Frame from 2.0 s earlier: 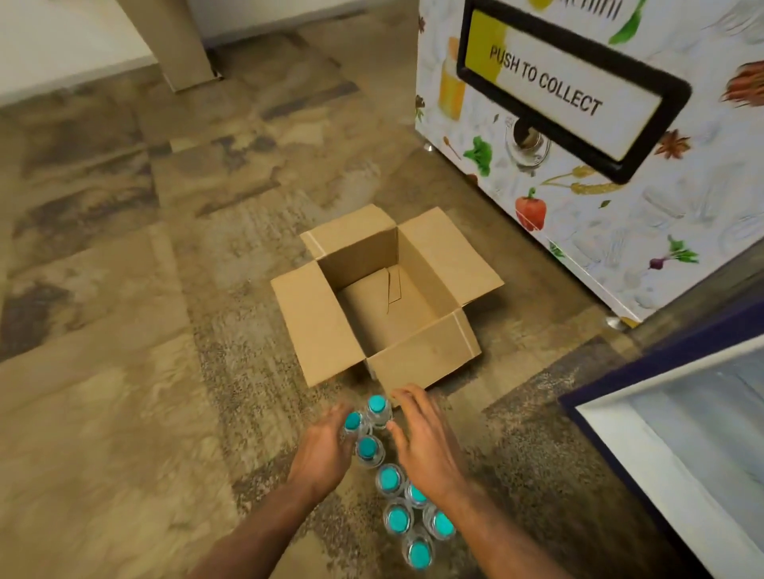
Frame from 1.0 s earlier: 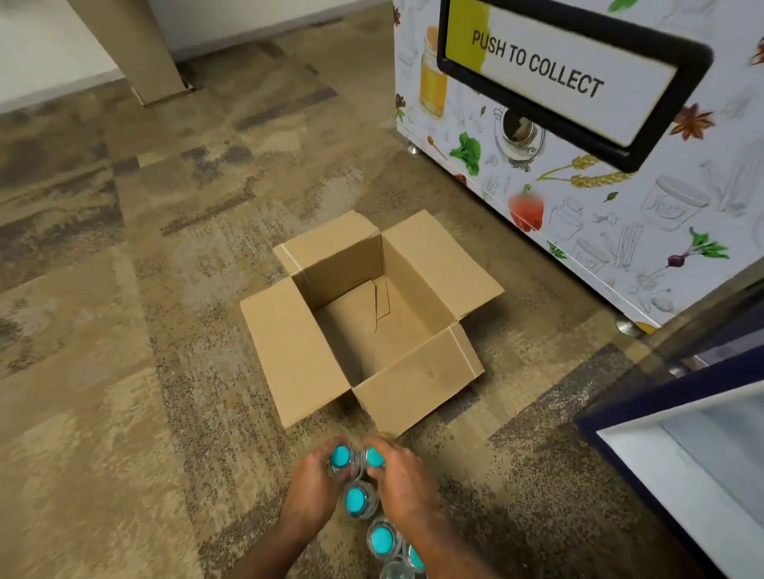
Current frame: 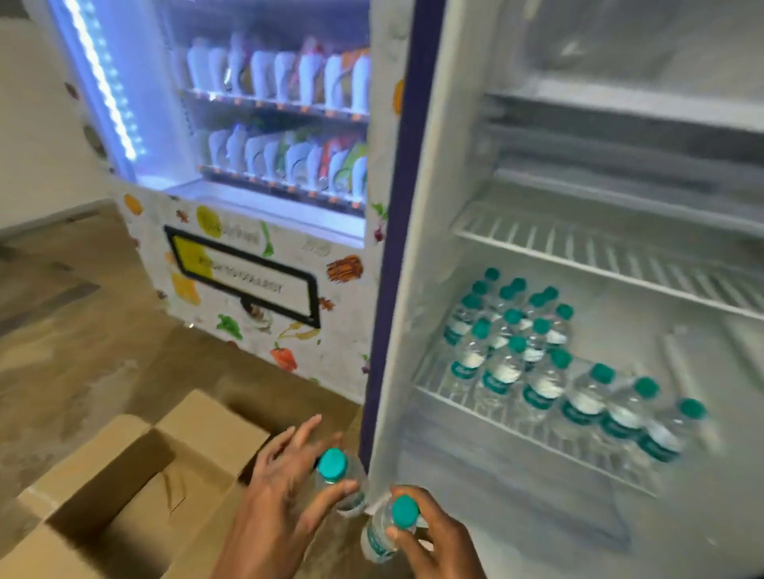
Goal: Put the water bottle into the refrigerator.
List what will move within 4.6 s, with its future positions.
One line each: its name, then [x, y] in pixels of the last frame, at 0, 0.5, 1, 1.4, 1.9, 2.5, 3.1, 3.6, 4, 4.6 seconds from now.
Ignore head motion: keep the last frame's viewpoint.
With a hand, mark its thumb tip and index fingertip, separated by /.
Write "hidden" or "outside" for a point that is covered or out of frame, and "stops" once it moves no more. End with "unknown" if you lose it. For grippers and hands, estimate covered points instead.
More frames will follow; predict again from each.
small clear water bottle with teal cap: [388, 529] [595, 410] [663, 367] [686, 331] [621, 318] [610, 326] [595, 314] [578, 320] stops
small clear water bottle with teal cap: [343, 482] [493, 320] [495, 262] [485, 248] [479, 250] stops
small clear water bottle with teal cap: [557, 330] [557, 330] [557, 330] [557, 330] [557, 330] [572, 336] [568, 337] [572, 350] stops
left hand: [348, 494]/[346, 436] [515, 301]/[482, 260] [518, 232]/[483, 205] [512, 221]/[478, 207] [502, 222]/[461, 212] [498, 224]/[458, 213] stops
right hand: [385, 537]/[387, 496] [616, 406]/[618, 384] [694, 362]/[705, 348] [710, 319]/[728, 320] [631, 304]/[639, 294] [620, 310]/[621, 301] [598, 307]/[601, 292] [585, 313]/[592, 303] [585, 310]/[590, 301] [579, 307]/[583, 303]

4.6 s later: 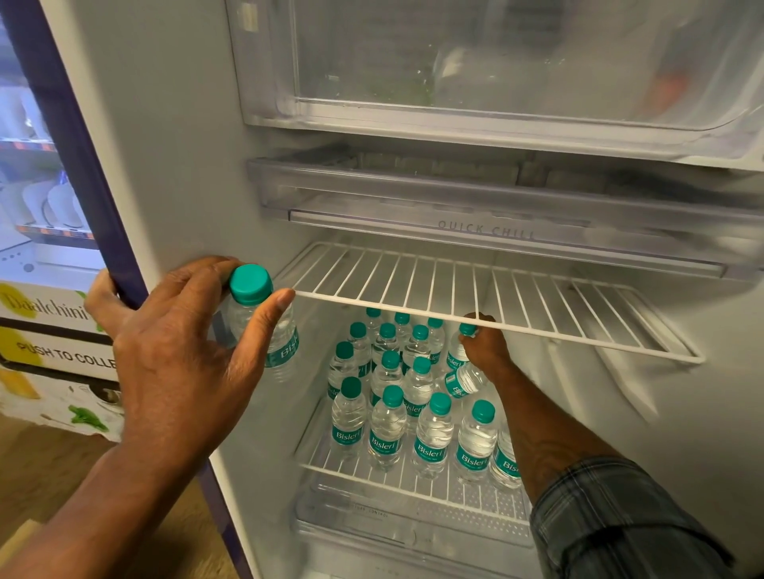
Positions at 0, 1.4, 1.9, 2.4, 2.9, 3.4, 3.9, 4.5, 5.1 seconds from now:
small clear water bottle with teal cap: [464, 381] [464, 381] [464, 381] [459, 378] [456, 376] [454, 372] [448, 368] stops
right hand: [462, 333]/[465, 327] [458, 306]/[479, 316] [483, 325]/[491, 320] [478, 365]/[494, 355] [471, 364]/[488, 351] [464, 349]/[480, 347] [446, 346]/[459, 331] [444, 346]/[453, 330] [436, 352]/[449, 333]

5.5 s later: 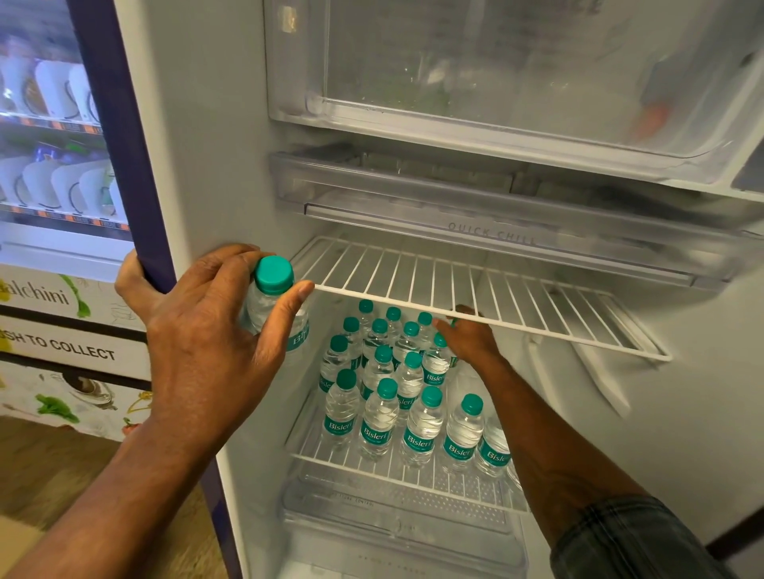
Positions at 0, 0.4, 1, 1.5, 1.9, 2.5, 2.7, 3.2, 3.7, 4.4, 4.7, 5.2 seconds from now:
small clear water bottle with teal cap: [279, 313] [277, 313] [278, 344] [435, 395] [478, 348] [497, 342] [481, 350] [456, 368] [450, 383] stops
left hand: [298, 284]/[256, 266] [300, 283]/[262, 265] [301, 287]/[277, 256] [234, 296]/[221, 233] [224, 299]/[219, 244] [217, 301]/[216, 241] [219, 300]/[218, 241] [216, 300]/[218, 240] [216, 300]/[218, 241] [217, 303]/[218, 241] [219, 303]/[219, 245] [200, 345]/[198, 292]
right hand: [434, 318]/[445, 320] [386, 348]/[386, 316] [254, 367]/[275, 295] [437, 351]/[427, 355] [486, 320]/[492, 318] [510, 300]/[514, 307] [482, 309]/[495, 314] [446, 338]/[463, 335] [438, 360]/[460, 351] [437, 357]/[458, 351] [445, 339]/[466, 343] [389, 419]/[392, 414]

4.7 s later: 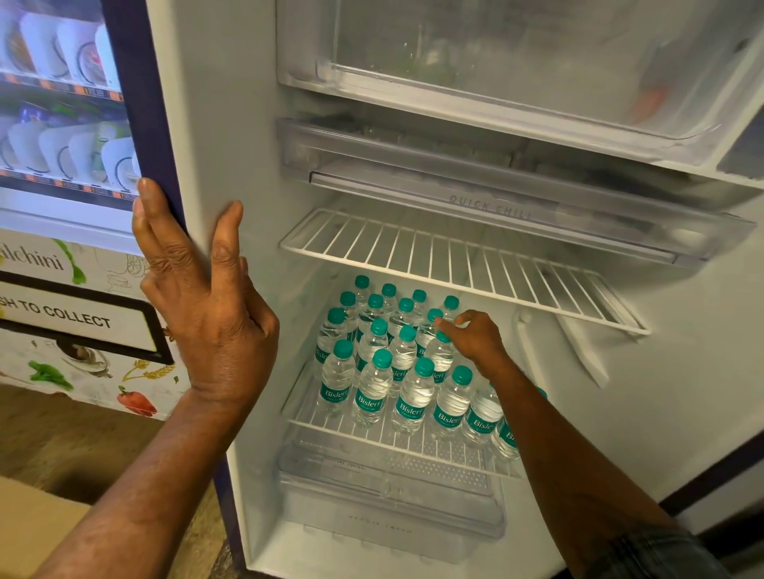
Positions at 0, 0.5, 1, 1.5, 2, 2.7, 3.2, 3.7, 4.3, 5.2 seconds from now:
small clear water bottle with teal cap: hidden hidden outside outside outside outside outside [178, 486] [253, 312] [269, 312]
small clear water bottle with teal cap: hidden hidden outside outside outside outside outside [282, 528] [496, 358] [481, 328]
left hand: [226, 266]/[227, 208] [209, 304]/[207, 252] outside outside outside outside outside [200, 478]/[174, 411] [278, 282]/[246, 252] [286, 276]/[253, 264]
right hand: [439, 314]/[458, 319] [385, 382]/[389, 378] outside outside outside outside outside [313, 479]/[315, 469] [538, 340]/[540, 342] [486, 307]/[498, 305]

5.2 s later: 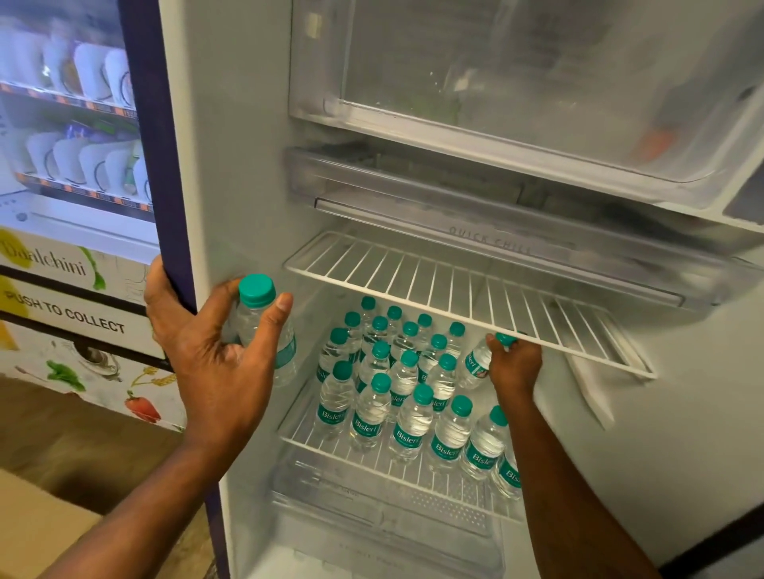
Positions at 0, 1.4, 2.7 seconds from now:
small clear water bottle with teal cap: [483, 358] [463, 364] [462, 362]
right hand: [490, 336]/[503, 334] [453, 353]/[465, 343] [362, 372]/[367, 336]

